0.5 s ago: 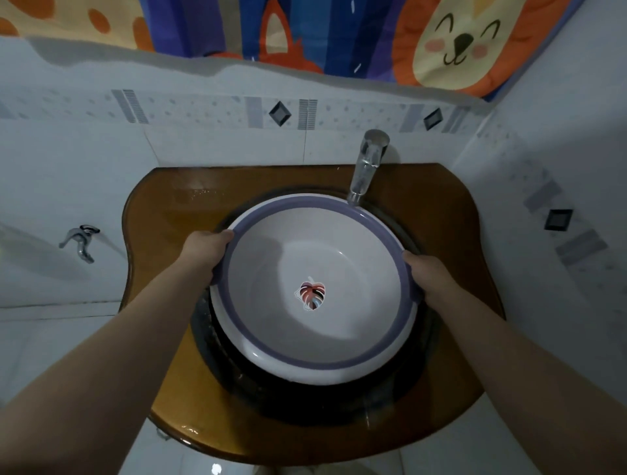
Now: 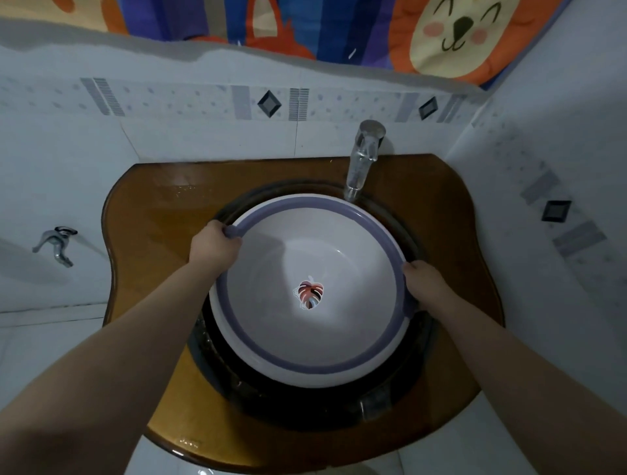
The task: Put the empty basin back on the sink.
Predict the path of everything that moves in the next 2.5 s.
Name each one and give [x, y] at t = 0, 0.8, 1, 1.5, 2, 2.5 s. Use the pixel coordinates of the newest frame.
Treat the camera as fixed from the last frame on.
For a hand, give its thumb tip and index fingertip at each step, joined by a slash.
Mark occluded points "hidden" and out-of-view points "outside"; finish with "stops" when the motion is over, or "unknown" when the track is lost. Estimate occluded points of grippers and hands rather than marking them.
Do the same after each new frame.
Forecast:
left hand: [234, 234]/[231, 242] [237, 237]/[230, 231] [231, 245]/[226, 235] [236, 262]/[218, 257] [222, 266]/[215, 258] [225, 269]/[217, 270]
right hand: [406, 264]/[402, 274] [392, 275]/[395, 286] [387, 294]/[395, 288] [389, 267]/[403, 265] [394, 279]/[402, 275] [393, 277]/[402, 273]

